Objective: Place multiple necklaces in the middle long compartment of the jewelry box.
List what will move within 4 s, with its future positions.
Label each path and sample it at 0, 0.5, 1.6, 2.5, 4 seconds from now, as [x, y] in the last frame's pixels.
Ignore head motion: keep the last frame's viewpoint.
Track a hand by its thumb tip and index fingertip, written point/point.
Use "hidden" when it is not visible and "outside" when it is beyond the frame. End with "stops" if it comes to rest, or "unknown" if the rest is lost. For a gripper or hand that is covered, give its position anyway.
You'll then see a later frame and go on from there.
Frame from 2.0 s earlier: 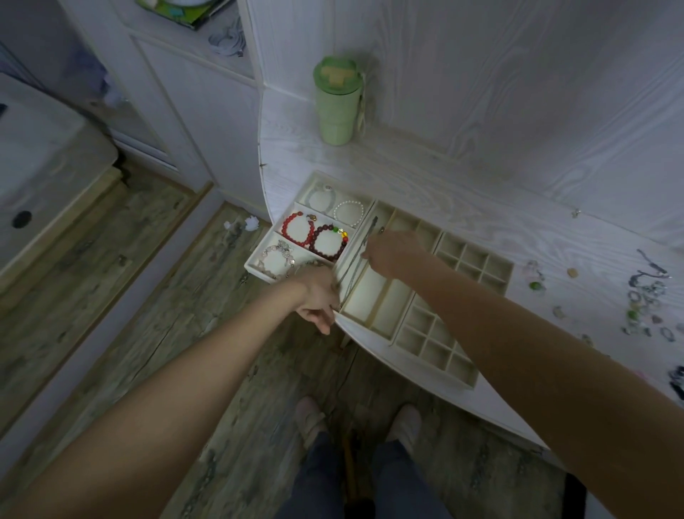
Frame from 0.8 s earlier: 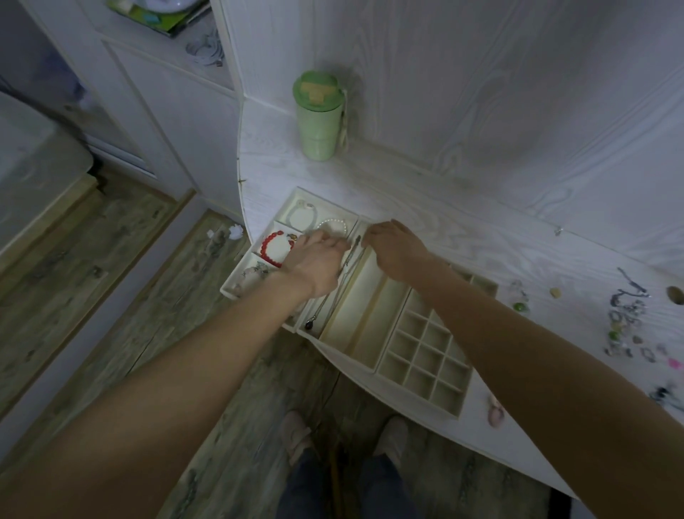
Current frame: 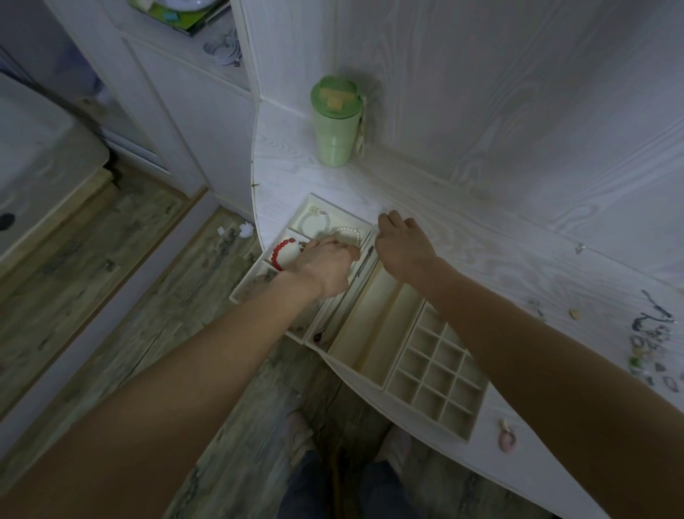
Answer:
silver necklace with small pendant: [653, 312] [653, 312] [653, 312] [653, 312] outside
left hand: [337, 273]/[358, 248] [330, 275]/[356, 255] [289, 333]/[323, 301] [438, 295]/[433, 283] outside
right hand: [389, 245]/[386, 245] [373, 272]/[356, 265] [325, 347]/[316, 332] [503, 331]/[488, 318] [672, 329]/[669, 308]

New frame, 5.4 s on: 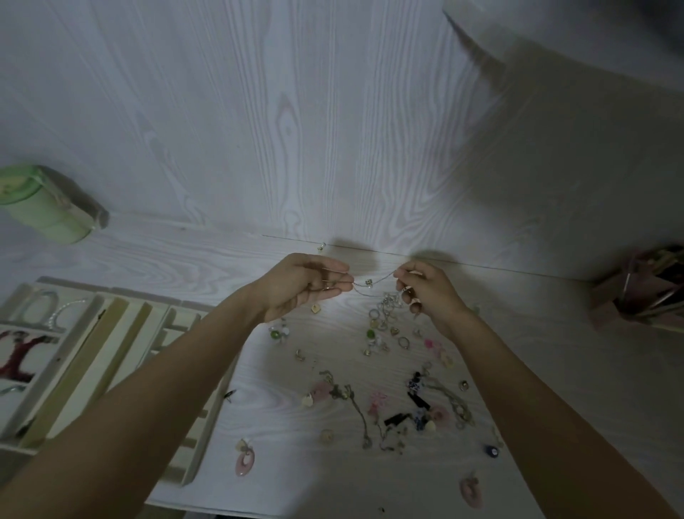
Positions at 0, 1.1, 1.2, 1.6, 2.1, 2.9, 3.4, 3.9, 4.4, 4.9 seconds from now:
silver necklace with small pendant: [373, 286] [104, 323] [65, 319] outside [11, 366] [69, 373] [60, 386] [66, 388] [70, 387] [90, 374]
left hand: [323, 288]/[347, 274] [74, 314]/[75, 319] [27, 308]/[23, 313] outside outside [39, 419]/[57, 406] [35, 422]/[43, 419] [52, 429]/[59, 431] [36, 376]/[74, 362] [61, 364]/[109, 336]
right hand: [396, 274]/[395, 277] [140, 298]/[131, 306] [131, 304]/[99, 309] [83, 327]/[72, 330] [108, 328]/[100, 336] [92, 322]/[94, 320] [90, 332]/[89, 331] [87, 338]/[91, 339] [100, 326]/[100, 324] [112, 306]/[115, 306]

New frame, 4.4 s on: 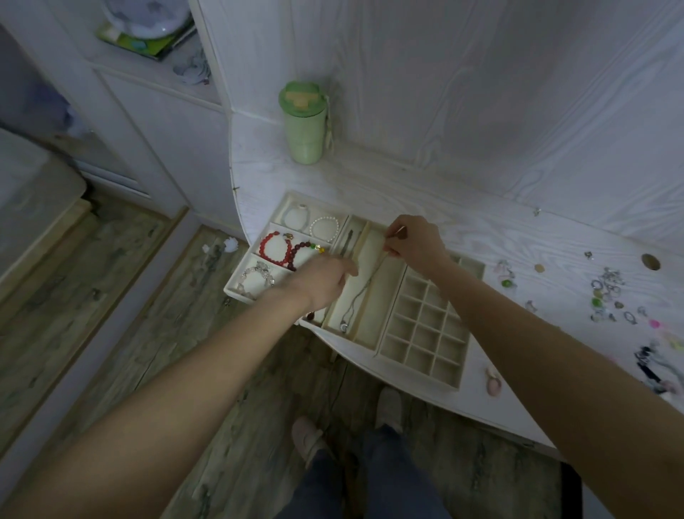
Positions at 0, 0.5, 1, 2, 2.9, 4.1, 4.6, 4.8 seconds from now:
left hand: [341, 272]/[357, 268] [343, 267]/[372, 253] [328, 266]/[368, 261] [332, 269]/[363, 261] [318, 307]/[346, 295] [343, 271]/[363, 259] [341, 274]/[361, 269] [344, 273]/[359, 269]
right hand: [393, 241]/[389, 239] [385, 226]/[382, 227] [391, 212]/[384, 219] [383, 240]/[378, 243] [355, 317]/[340, 310] [371, 254]/[376, 246] [374, 247]/[379, 240] [389, 235]/[386, 233]

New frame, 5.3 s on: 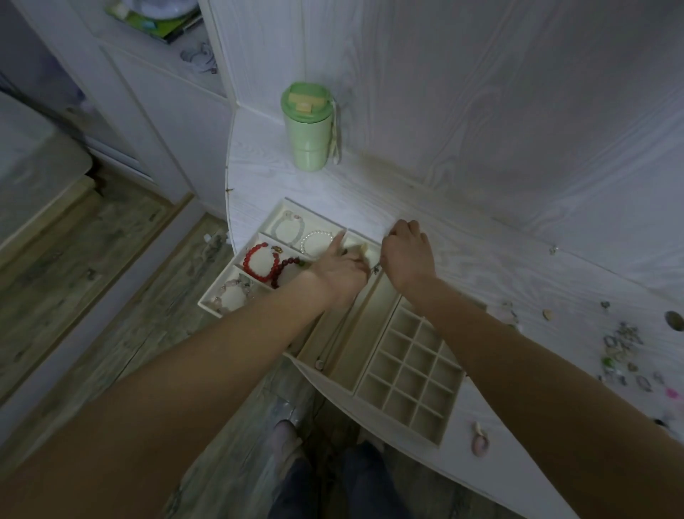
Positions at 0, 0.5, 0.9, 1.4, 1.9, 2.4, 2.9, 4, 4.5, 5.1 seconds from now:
silver necklace with round pendant: [592, 435] [592, 435] [592, 435] [592, 435] [592, 435] [592, 435] [598, 435] [682, 395] outside outside
left hand: [344, 284]/[363, 272] [337, 282]/[365, 274] [338, 288]/[359, 279] [338, 289]/[365, 277] [407, 288]/[418, 279] [591, 388]/[578, 383] [575, 420]/[585, 407] [649, 381]/[657, 389] outside outside
right hand: [392, 255]/[390, 248] [391, 259]/[386, 258] [389, 275]/[375, 271] [390, 274]/[377, 266] [473, 316]/[462, 292] [629, 445]/[623, 423] [602, 461]/[612, 445] outside outside [656, 397]/[649, 388]

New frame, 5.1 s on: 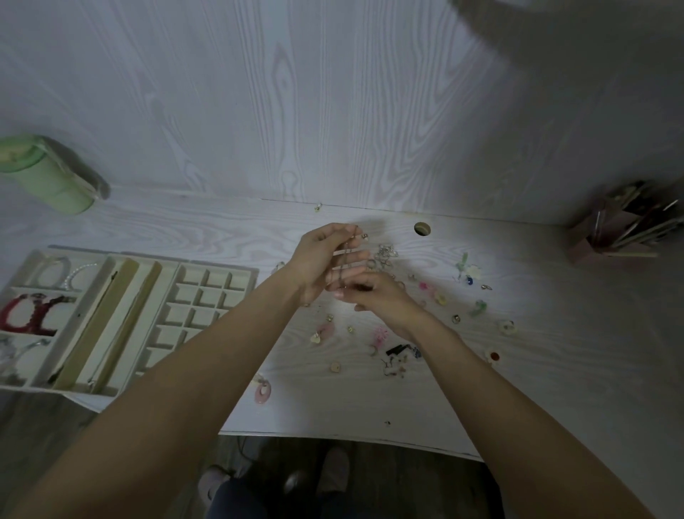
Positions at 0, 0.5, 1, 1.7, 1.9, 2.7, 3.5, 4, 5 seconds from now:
silver necklace with round pendant: [342, 268] [320, 261] [211, 263] [57, 304] [53, 323] [36, 342] [37, 351] [61, 340] [68, 319]
left hand: [356, 228]/[363, 234] [304, 231]/[312, 234] [184, 240]/[196, 242] [21, 279]/[34, 283] [19, 302]/[24, 311] [8, 314]/[5, 321] [27, 314]/[33, 322] [23, 305]/[23, 313] [68, 262]/[78, 258]
right hand: [331, 290]/[326, 285] [333, 276]/[323, 282] [243, 280]/[229, 271] [90, 330]/[78, 333] [81, 345]/[78, 346] [69, 370]/[64, 371] [47, 342]/[57, 322] [80, 319]/[80, 318] [84, 275]/[73, 273]

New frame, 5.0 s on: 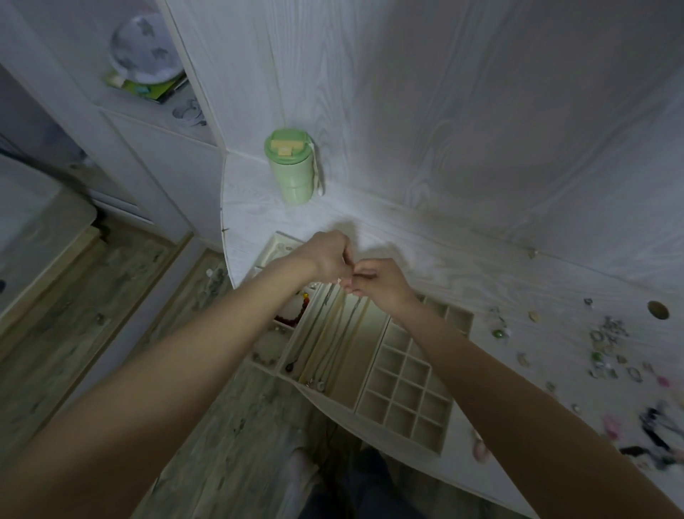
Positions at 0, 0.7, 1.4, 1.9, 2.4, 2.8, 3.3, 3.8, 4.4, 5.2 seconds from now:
left hand: [350, 273]/[351, 268] [357, 254]/[360, 256] [337, 255]/[346, 257] [343, 300]/[349, 289] [341, 305]/[349, 289] [350, 299]/[346, 284] [341, 307]/[354, 280] [338, 308]/[350, 287] [331, 300]/[342, 287] [538, 372]/[541, 366]
right hand: [345, 284]/[346, 282] [356, 276]/[353, 266] [364, 257]/[359, 258] [364, 262]/[361, 267] [374, 272]/[366, 279] [359, 278]/[350, 276] [365, 276]/[356, 277] [371, 275]/[363, 273] [375, 283]/[366, 279] [629, 446]/[606, 414]

